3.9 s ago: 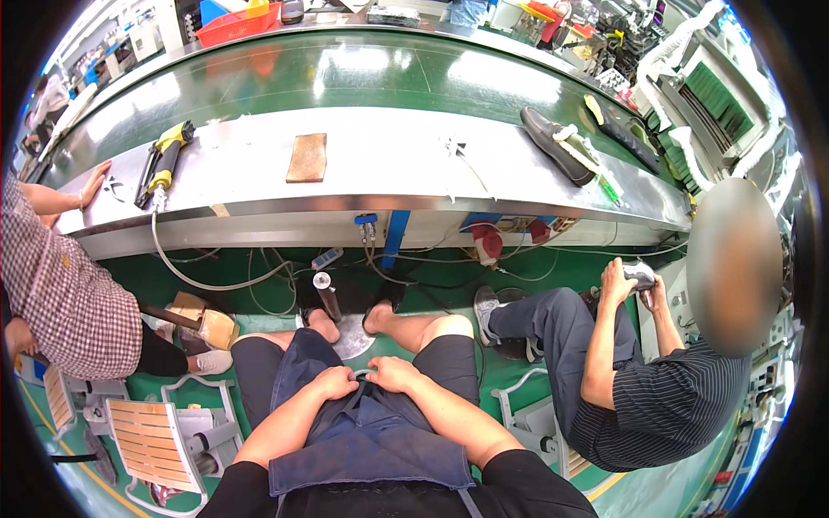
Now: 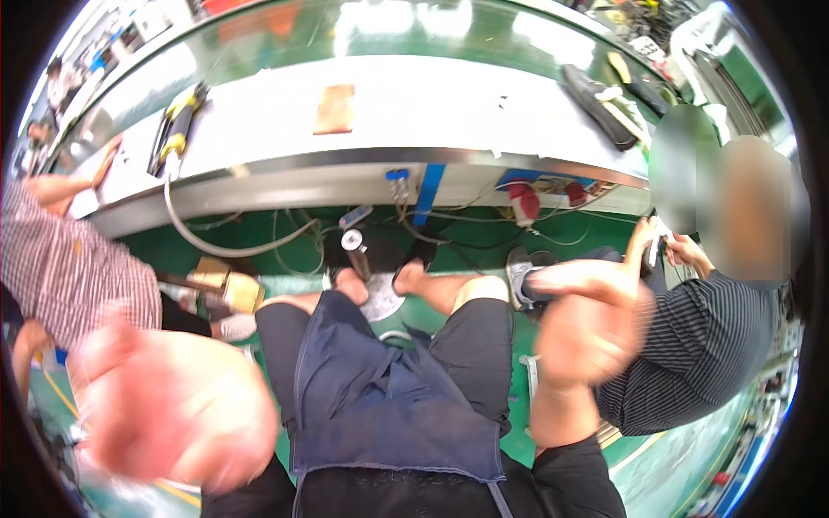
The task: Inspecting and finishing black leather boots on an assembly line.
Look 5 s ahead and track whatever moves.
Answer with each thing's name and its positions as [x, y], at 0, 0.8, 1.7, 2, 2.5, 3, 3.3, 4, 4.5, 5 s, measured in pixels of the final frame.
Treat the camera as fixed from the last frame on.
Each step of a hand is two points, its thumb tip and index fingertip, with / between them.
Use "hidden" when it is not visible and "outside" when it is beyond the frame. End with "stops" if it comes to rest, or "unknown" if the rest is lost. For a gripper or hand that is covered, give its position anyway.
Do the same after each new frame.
left hand: [181, 459]/[110, 378] [393, 345]/[387, 336] stops
right hand: [558, 319]/[578, 278] [392, 331]/[391, 328] stops

